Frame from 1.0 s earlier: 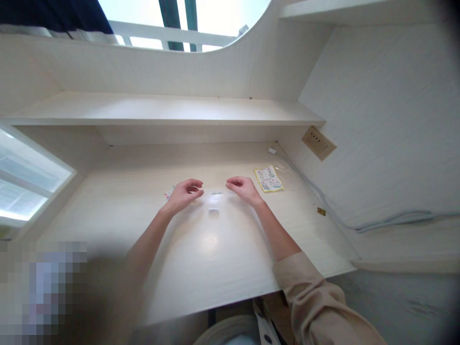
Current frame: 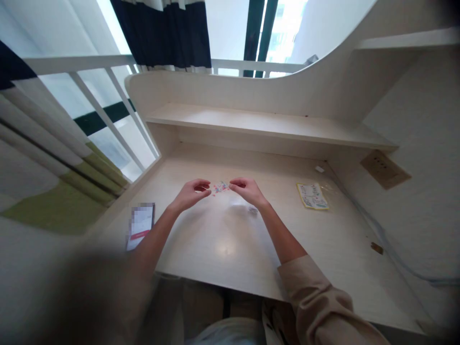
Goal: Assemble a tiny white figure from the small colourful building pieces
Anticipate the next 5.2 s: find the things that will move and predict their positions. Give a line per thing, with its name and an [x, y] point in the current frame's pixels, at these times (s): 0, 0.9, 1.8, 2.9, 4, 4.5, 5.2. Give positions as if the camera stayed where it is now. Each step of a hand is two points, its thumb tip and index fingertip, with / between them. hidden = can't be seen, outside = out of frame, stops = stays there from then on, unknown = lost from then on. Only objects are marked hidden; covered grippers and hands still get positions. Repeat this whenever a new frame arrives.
left hand: [212, 191]/[211, 185] [214, 194]/[213, 190] [214, 193]/[214, 190] [224, 184]/[224, 183] [205, 188]/[203, 185] [204, 189]/[203, 186] [232, 193]/[230, 189]
right hand: [230, 186]/[229, 183] [227, 189]/[226, 191] [227, 188]/[225, 191] [224, 183]/[225, 186] [223, 189]/[223, 194] [223, 188]/[222, 190] [233, 192]/[228, 189]

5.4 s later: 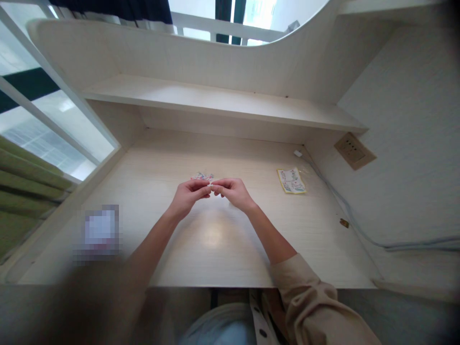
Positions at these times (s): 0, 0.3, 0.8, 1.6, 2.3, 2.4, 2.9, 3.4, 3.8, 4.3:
right hand: [213, 187]/[210, 186] [215, 187]/[213, 191] [216, 185]/[214, 190] [216, 187]/[214, 193] stops

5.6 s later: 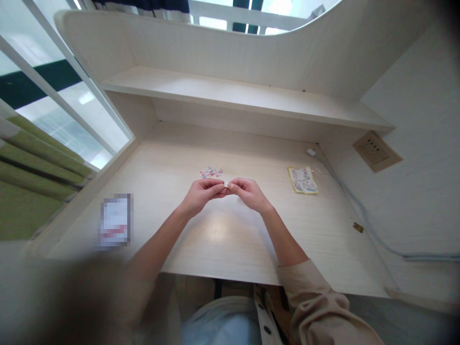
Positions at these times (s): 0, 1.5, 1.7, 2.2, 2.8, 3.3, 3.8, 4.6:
tiny white building piece: [225, 186] [231, 188] [235, 188] [252, 189] [250, 191] [249, 191] [248, 192] [217, 191]
left hand: [224, 187]/[224, 185] [232, 190]/[232, 188] [237, 190]/[236, 187] [252, 193]/[251, 189] [250, 193]/[249, 191] [250, 194]/[249, 190] [249, 195]/[247, 192] [218, 194]/[216, 192]
right hand: [230, 186]/[226, 190] [234, 187]/[231, 190] [239, 186]/[235, 190] [256, 187]/[250, 192] [253, 189]/[248, 193] [252, 189]/[248, 196] [251, 190]/[248, 194] [231, 178]/[229, 180]

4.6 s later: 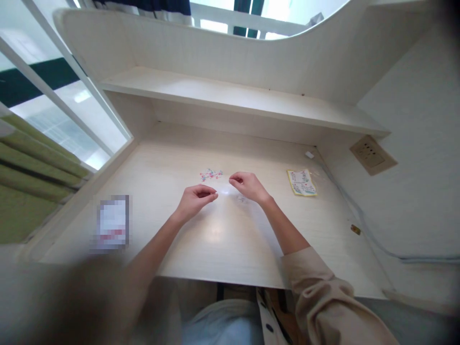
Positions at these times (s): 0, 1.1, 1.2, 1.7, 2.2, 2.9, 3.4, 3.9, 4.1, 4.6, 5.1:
tiny white building piece: [218, 194] [194, 191] [194, 190] [192, 190] [197, 188] [231, 189] [238, 191] [239, 193] [240, 193] [241, 195] [241, 191]
left hand: [218, 196]/[216, 194] [194, 193]/[192, 190] [194, 192]/[192, 190] [192, 193]/[191, 190] [198, 192]/[195, 188] [232, 193]/[229, 188] [238, 194]/[236, 189] [240, 196]/[238, 192] [240, 196]/[239, 193] [241, 197]/[241, 195] [241, 191]/[241, 188]
right hand: [231, 180]/[229, 182] [209, 179]/[207, 184] [203, 180]/[204, 186] [199, 182]/[199, 184] [199, 173]/[198, 177] [240, 187]/[239, 186] [244, 191]/[242, 190] [243, 194]/[243, 193] [244, 193]/[242, 194] [243, 196]/[240, 200] [244, 196]/[241, 199]

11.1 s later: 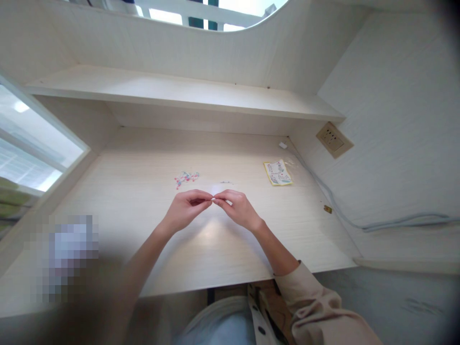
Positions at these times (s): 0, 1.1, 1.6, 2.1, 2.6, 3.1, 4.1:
tiny white building piece: [213, 198] [214, 196] [226, 193] [227, 193] [227, 193] [227, 193] [216, 194]
tiny white building piece: [214, 198] [218, 196] [230, 194] [231, 194] [230, 194] [231, 194] [222, 195]
left hand: [212, 203]/[213, 201] [212, 200]/[211, 197] [225, 196]/[223, 194] [225, 196]/[224, 194] [225, 196]/[224, 194] [225, 196]/[225, 194] [213, 198]/[212, 196]
right hand: [215, 201]/[212, 201] [222, 199]/[218, 197] [234, 195]/[230, 194] [235, 196]/[231, 194] [234, 197]/[231, 194] [234, 197]/[230, 194] [226, 198]/[222, 196]

